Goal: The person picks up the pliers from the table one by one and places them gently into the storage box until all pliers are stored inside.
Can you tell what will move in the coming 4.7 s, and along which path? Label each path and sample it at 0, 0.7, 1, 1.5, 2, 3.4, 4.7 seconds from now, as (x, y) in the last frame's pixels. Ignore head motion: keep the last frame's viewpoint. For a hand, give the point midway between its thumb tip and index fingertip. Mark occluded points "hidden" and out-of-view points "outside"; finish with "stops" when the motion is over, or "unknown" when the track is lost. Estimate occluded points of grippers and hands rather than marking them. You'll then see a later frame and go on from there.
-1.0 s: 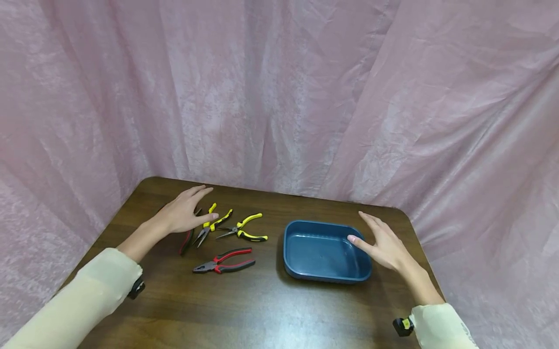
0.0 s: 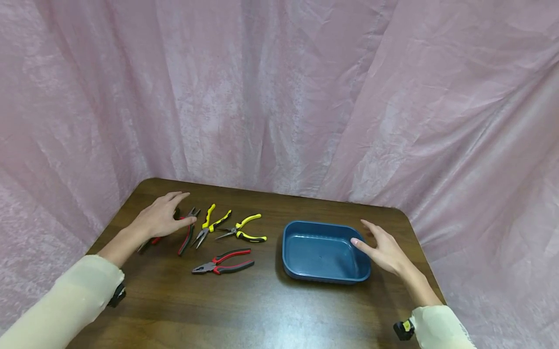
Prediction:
left hand: (191, 205) (168, 212) (161, 216) stops
right hand: (354, 229) (356, 233) (358, 235) (359, 240) (358, 241) stops

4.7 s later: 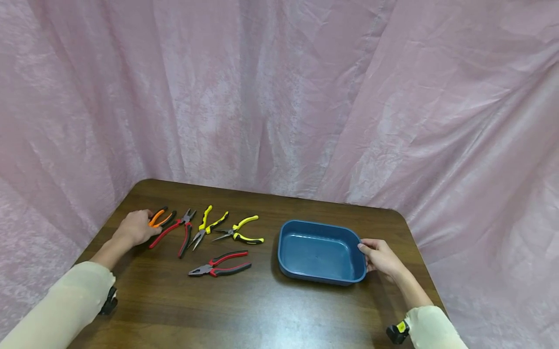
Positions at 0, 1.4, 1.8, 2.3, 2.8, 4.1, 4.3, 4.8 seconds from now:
orange-handled needle-nose pliers: (154, 223) (168, 215) (182, 215) (194, 215) (209, 216) (248, 222) (253, 222) (261, 224)
left hand: (156, 222) (174, 213) (188, 214) (199, 215) (215, 216) (253, 221) (257, 222) (266, 224)

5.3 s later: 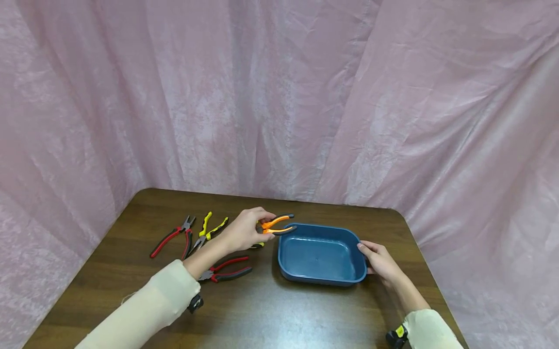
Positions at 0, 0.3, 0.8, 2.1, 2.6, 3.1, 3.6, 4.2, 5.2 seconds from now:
orange-handled needle-nose pliers: (268, 228) (272, 228) (277, 229) (292, 232) (296, 233) (300, 233) (303, 234) (308, 237) (311, 250)
left hand: (273, 227) (277, 227) (282, 228) (295, 233) (299, 233) (304, 232) (306, 233) (312, 237) (315, 250)

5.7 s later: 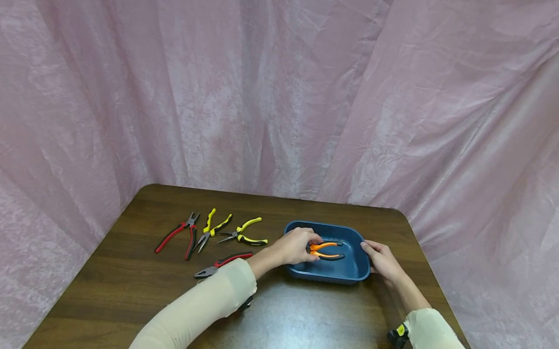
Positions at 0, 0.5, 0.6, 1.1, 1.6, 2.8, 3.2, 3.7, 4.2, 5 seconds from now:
orange-handled needle-nose pliers: (316, 250) (315, 255) (315, 256) (314, 261) stops
left hand: (319, 250) (318, 256) (317, 257) (315, 262) (314, 266) (321, 258) (317, 261) (299, 255) (284, 245) (271, 236)

